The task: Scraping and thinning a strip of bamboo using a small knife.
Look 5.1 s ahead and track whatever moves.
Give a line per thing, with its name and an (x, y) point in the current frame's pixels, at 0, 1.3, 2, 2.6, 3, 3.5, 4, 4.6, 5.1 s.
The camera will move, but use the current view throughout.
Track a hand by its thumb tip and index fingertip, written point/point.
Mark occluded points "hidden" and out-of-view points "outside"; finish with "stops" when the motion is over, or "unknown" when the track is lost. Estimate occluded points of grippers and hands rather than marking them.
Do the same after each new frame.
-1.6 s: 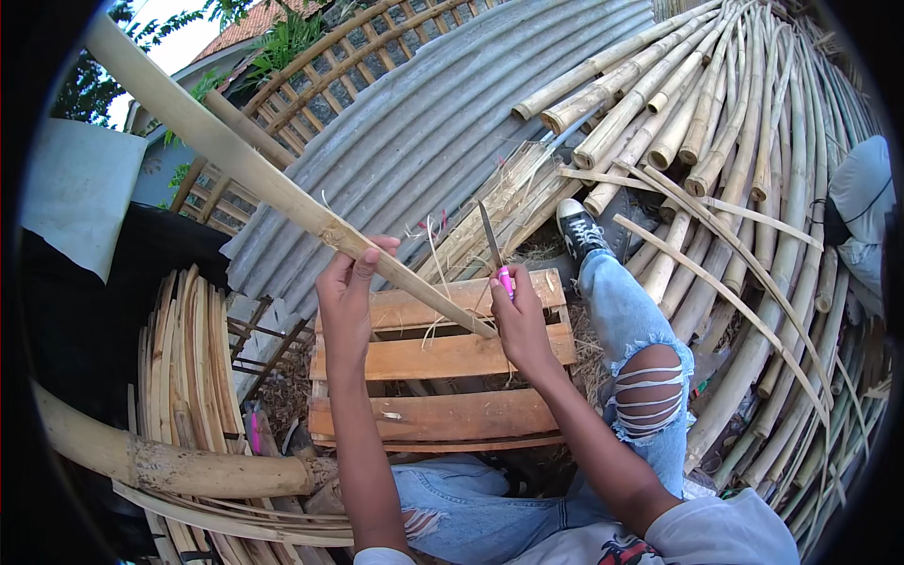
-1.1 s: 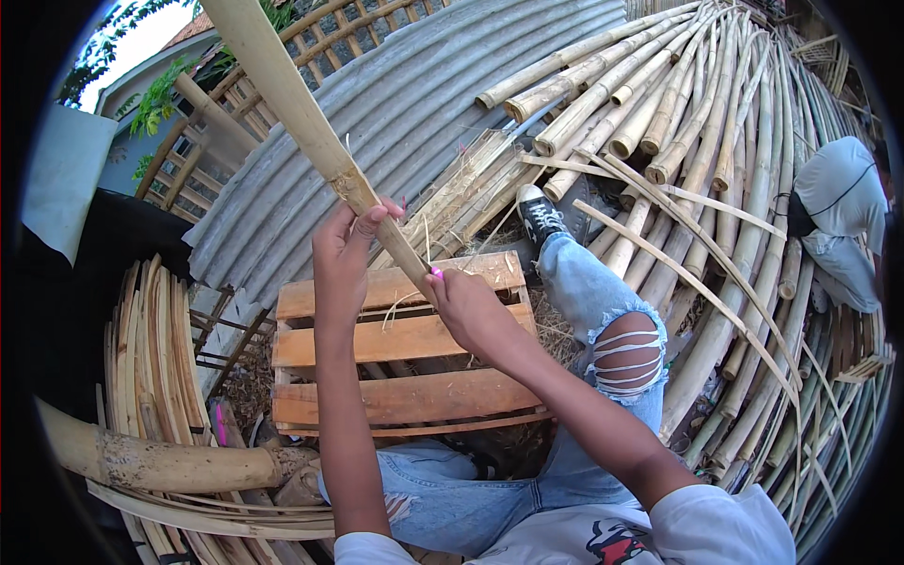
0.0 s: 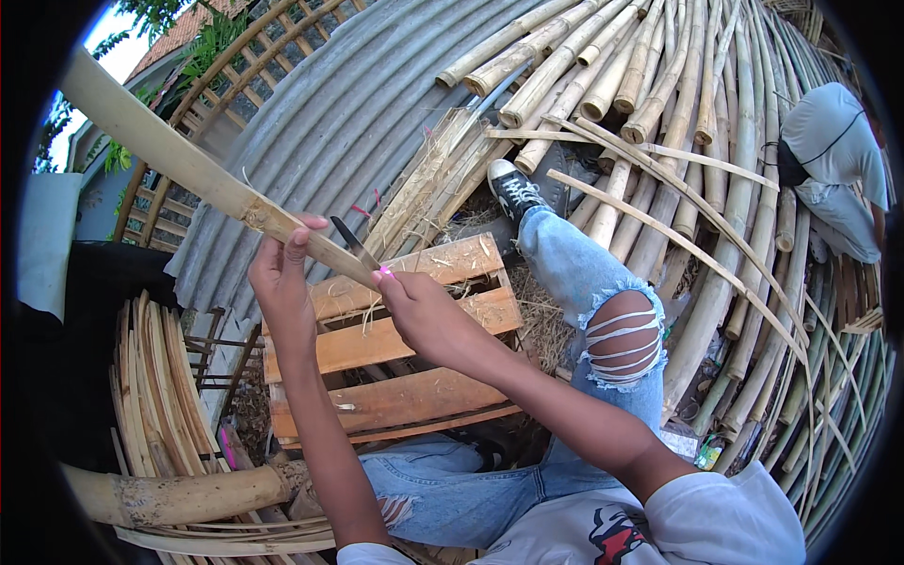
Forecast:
long flat bamboo strip: (258, 215) (262, 224) (252, 229) (220, 251) (257, 231) (254, 213) (273, 202) (253, 212) (214, 233)
small knife with pink handle: (376, 268) (416, 298) (407, 299) (414, 312) (411, 311) (408, 313) (457, 300) (417, 310) (470, 285)
left hand: (301, 223)/(319, 223) (305, 244)/(329, 246) (290, 242)/(314, 247) (253, 263)/(287, 260) (285, 248)/(318, 248) (284, 230)/(315, 234) (299, 227)/(331, 231) (289, 235)/(319, 239) (245, 243)/(275, 245)
right hand: (381, 273)/(399, 309) (416, 294)/(429, 319) (407, 308)/(423, 324) (417, 318)/(433, 324) (416, 318)/(431, 325) (417, 322)/(427, 326) (465, 315)/(468, 309) (417, 320)/(431, 323) (476, 298)/(475, 294)

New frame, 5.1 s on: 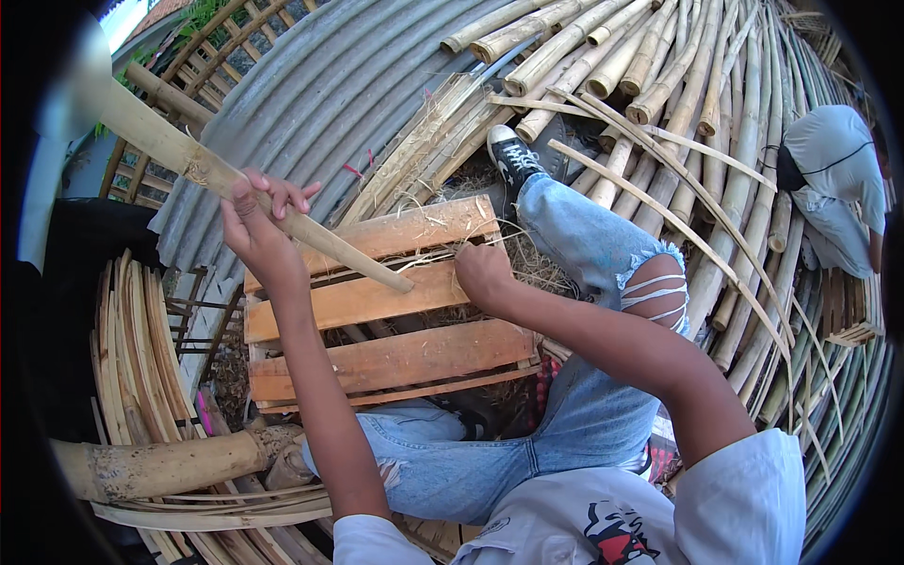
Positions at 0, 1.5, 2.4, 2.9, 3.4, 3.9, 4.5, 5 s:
long flat bamboo strip: (202, 167) (255, 143) (214, 143) (216, 157) (223, 144) (224, 156) (174, 206) (152, 251)
small knife with pink handle: (463, 247) (456, 257) (415, 281) (404, 264) (417, 283) (441, 260) (419, 288) (369, 299)
left hand: (235, 178)/(267, 183) (279, 162)/(315, 171) (250, 162)/(284, 167) (248, 170)/(284, 175) (254, 164)/(288, 168) (249, 174)/(286, 178) (197, 225)/(236, 219) (181, 268)/(223, 254)
right hand: (469, 261)/(468, 257) (458, 268)/(467, 272) (422, 285)/(435, 290) (411, 276)/(421, 286) (424, 289)/(436, 295) (445, 268)/(455, 275) (416, 294)/(431, 302) (372, 310)/(388, 318)

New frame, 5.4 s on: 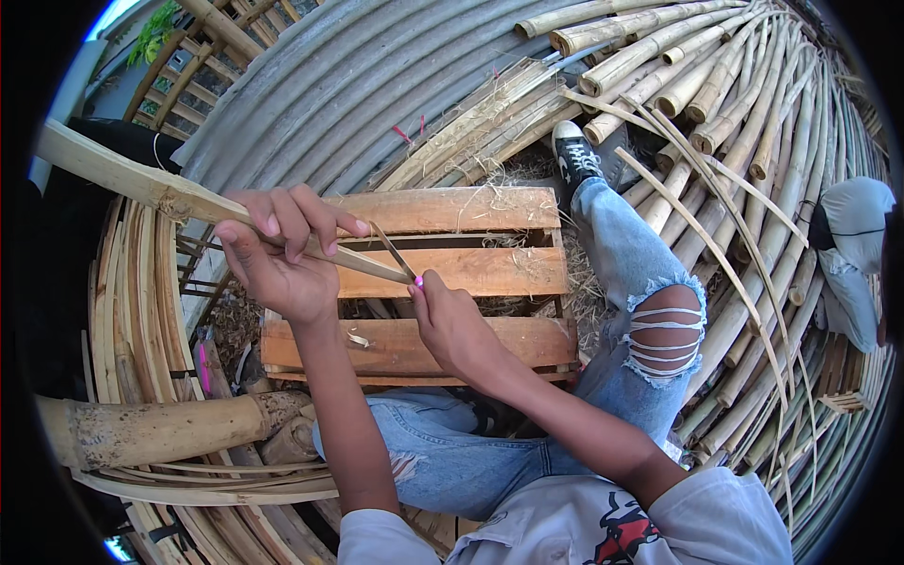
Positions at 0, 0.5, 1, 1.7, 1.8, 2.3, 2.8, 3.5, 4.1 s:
long flat bamboo strip: (174, 196) (191, 192) (178, 211) (145, 255) (144, 259) (132, 264) (141, 275) (134, 285) (137, 281)
small knife with pink handle: (415, 278) (451, 287) (404, 279) (408, 297) (433, 296) (402, 310) (402, 307) (425, 309) (423, 307)
left hand: (205, 233)/(271, 223) (226, 223)/(291, 210) (210, 236)/(272, 222) (181, 276)/(234, 260) (182, 276)/(234, 261) (169, 285)/(219, 266) (168, 292)/(217, 277) (168, 300)/(216, 277) (175, 303)/(226, 282)
right hand: (423, 290)/(434, 299) (441, 290)/(451, 298) (409, 287)/(420, 300) (411, 309)/(420, 317) (429, 306)/(438, 313) (410, 316)/(419, 324) (402, 324)/(416, 327) (430, 326)/(439, 326) (430, 318)/(439, 324)

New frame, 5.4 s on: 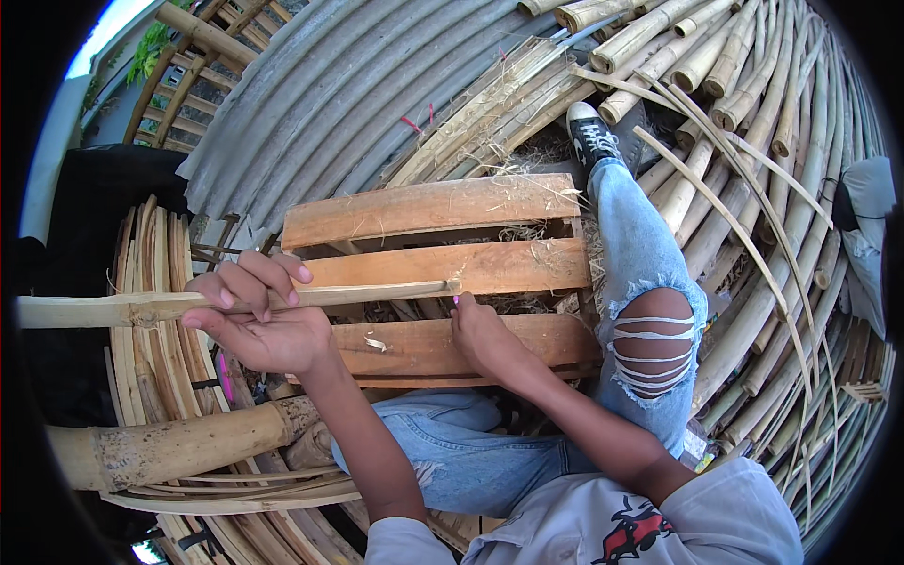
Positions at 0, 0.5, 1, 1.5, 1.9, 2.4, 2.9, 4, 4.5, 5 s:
long flat bamboo strip: (141, 309) (142, 308) (150, 317) (142, 332) (173, 319) (170, 321) (195, 350) (225, 403) (228, 413) (217, 413)
small knife with pink handle: (455, 297) (463, 302) (477, 307) (495, 308) (480, 285) (475, 297) (526, 339) (567, 350) (528, 369) (552, 362)
left hand: (178, 328)/(229, 299) (167, 317)/(207, 296) (171, 327)/(210, 306) (165, 332)/(199, 312) (191, 320)/(227, 299) (194, 323)/(233, 304) (221, 360)/(264, 344) (259, 415)/(312, 396) (263, 421)/(316, 405) unknown
right hand: (459, 307)/(468, 312) (461, 312)/(475, 320) (467, 318)/(482, 325) (492, 316)/(503, 327) (476, 288)/(488, 299) (479, 307)/(492, 307) (521, 348)/(531, 362) (562, 354)/(561, 372) (536, 374)/(538, 387) (549, 368)/(549, 384)

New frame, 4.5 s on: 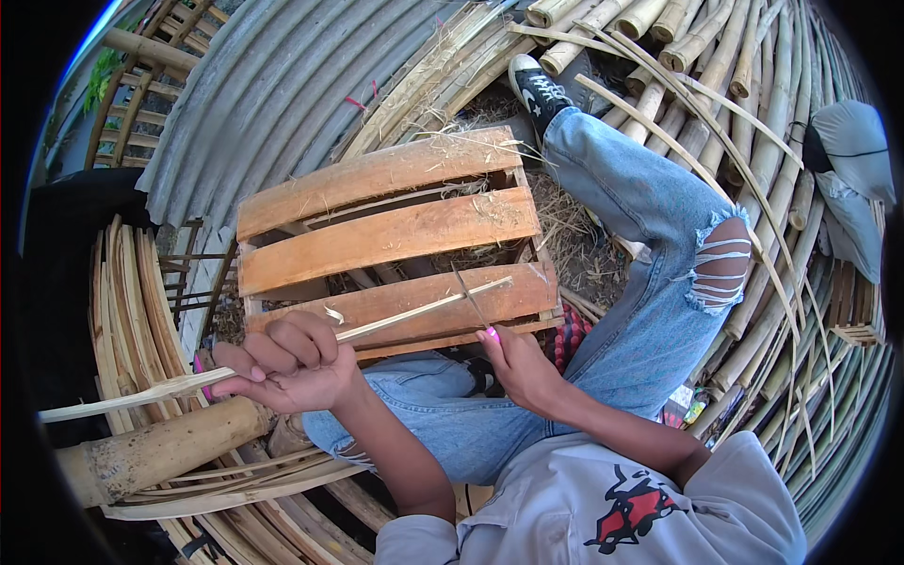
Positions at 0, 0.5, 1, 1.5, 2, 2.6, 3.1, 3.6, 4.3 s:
long flat bamboo strip: (181, 384) (172, 387) (164, 390) (175, 389) (177, 379) (186, 396) (184, 396) (176, 406) (173, 394)
small knife with pink handle: (487, 326) (511, 316) (536, 321) (518, 305) (521, 307) (522, 315) (510, 317) (508, 315) (522, 319)
right hand: (495, 330)/(502, 345) (508, 322)/(513, 340) (527, 332)/(531, 343) (522, 310)/(525, 343) (517, 314)/(525, 348) (522, 319)/(529, 353) (517, 320)/(527, 352) (520, 314)/(528, 351) (521, 333)/(532, 365)

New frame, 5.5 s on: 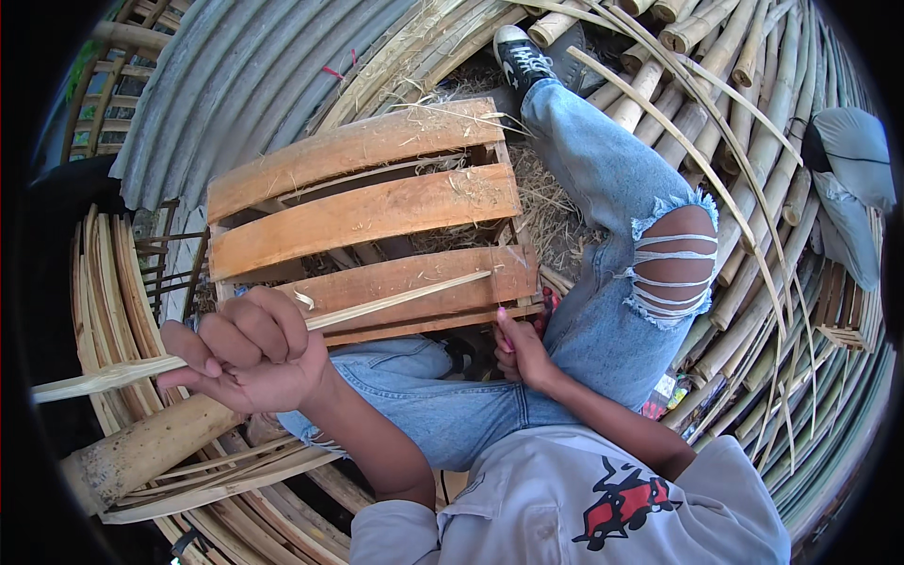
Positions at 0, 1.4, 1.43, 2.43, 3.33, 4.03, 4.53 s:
long flat bamboo strip: (113, 377) (104, 377) (109, 375) (95, 345) (119, 181) (169, 87) (246, 38)
small knife with pink handle: (500, 307) (505, 301) (507, 305) (502, 301) (235, 45) (201, 6) outside
left hand: (160, 385)/(213, 363) (159, 386)/(214, 358) (161, 388)/(216, 361) (134, 357)/(187, 336) (137, 206)/(179, 196) (178, 116)/(232, 145) (267, 93)/(305, 75)
right hand: (504, 313)/(512, 349) (505, 304)/(515, 342) (508, 300)/(517, 339) (510, 294)/(527, 342) (245, 55)/(265, 74) (184, 92)/(197, 61) (244, 55)/(284, 10)

